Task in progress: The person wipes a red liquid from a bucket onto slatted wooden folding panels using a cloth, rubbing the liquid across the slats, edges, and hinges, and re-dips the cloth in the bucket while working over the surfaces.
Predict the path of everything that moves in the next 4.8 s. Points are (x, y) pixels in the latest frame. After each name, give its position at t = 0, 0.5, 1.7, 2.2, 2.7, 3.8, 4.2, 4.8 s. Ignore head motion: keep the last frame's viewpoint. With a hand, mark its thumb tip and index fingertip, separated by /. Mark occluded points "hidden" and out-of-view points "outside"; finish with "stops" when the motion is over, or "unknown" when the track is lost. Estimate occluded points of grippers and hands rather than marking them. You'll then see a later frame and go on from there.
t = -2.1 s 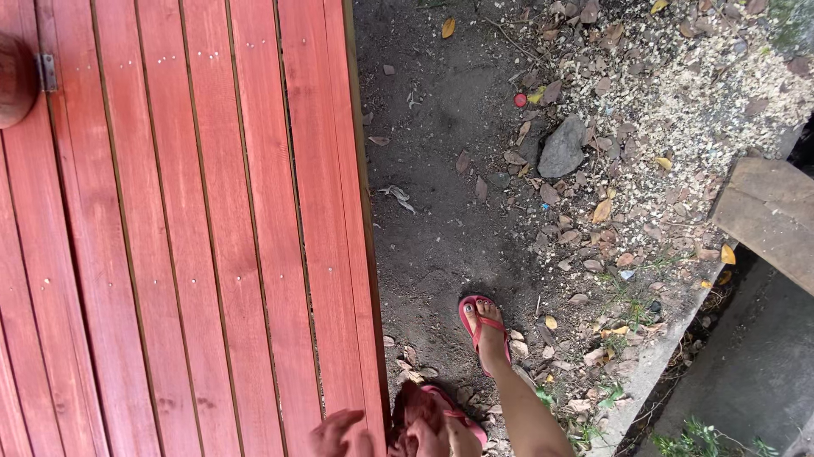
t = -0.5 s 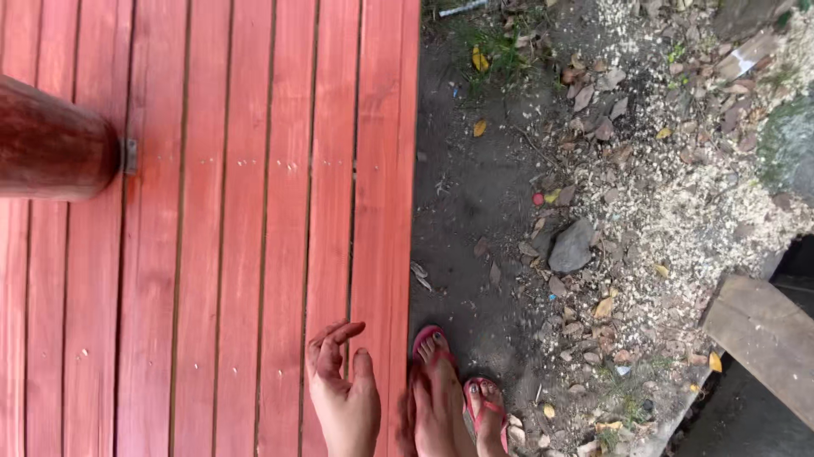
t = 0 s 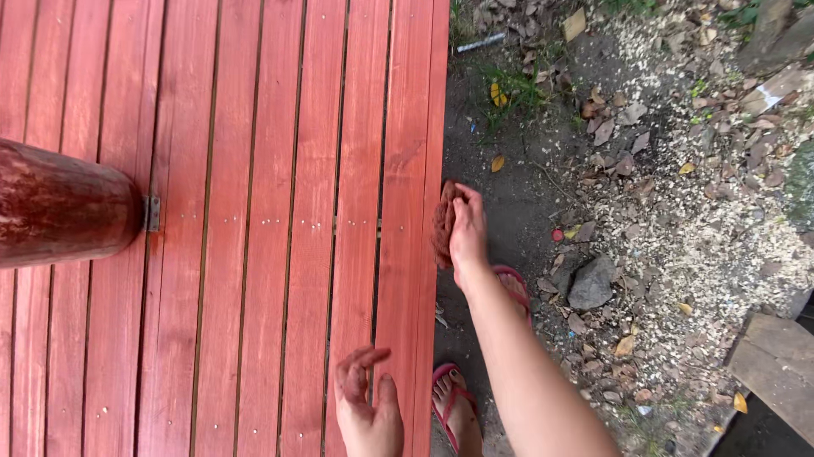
red-stained cloth: (443, 226) (428, 346) (423, 204) (429, 230) (430, 310) (442, 219) (448, 44) (438, 53)
left hand: (381, 378)/(382, 354) (393, 315)/(367, 290) (391, 284)/(372, 265) (392, 274)/(369, 251) (396, 229)/(381, 210) (403, 169)/(391, 145) (392, 124)/(382, 104) (406, 87)/(393, 69)
right hand: (458, 203)/(452, 194) (432, 305)/(427, 297) (442, 188)/(437, 178) (445, 192)/(428, 205) (442, 265)/(432, 254) (452, 183)/(453, 176) (460, 12)/(468, 12) (450, 26)/(460, 29)

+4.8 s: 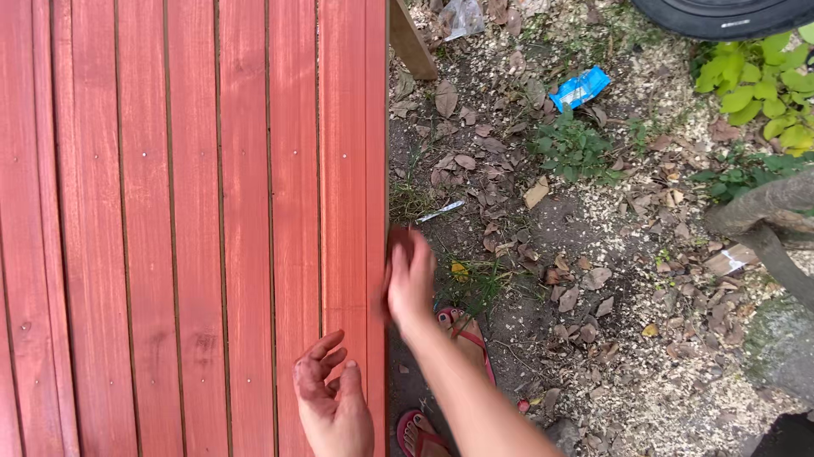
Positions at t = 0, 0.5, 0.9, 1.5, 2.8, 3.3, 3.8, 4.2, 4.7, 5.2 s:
red-stained cloth: (388, 273) (390, 424) (393, 202) (388, 383) (414, 54) (406, 173) (406, 216) (402, 53) (404, 220) (406, 37)
left hand: (350, 363)/(336, 338) (347, 351)/(346, 319) (344, 361)/(334, 324) (344, 357)/(332, 322) (357, 226)/(343, 198) (366, 174)/(354, 142) (367, 159)/(354, 130) (370, 158)/(361, 129) (365, 138)/(357, 110) (376, 147)/(373, 125)
right hand: (398, 249)/(411, 234) (392, 386)/(402, 361) (402, 183)/(410, 172) (401, 334)/(410, 310) (421, 9)/(428, 7) (413, 122)/(418, 116) (411, 193)/(412, 181) (411, 24)/(407, 20) (409, 201)/(406, 187) (413, 0)/outside

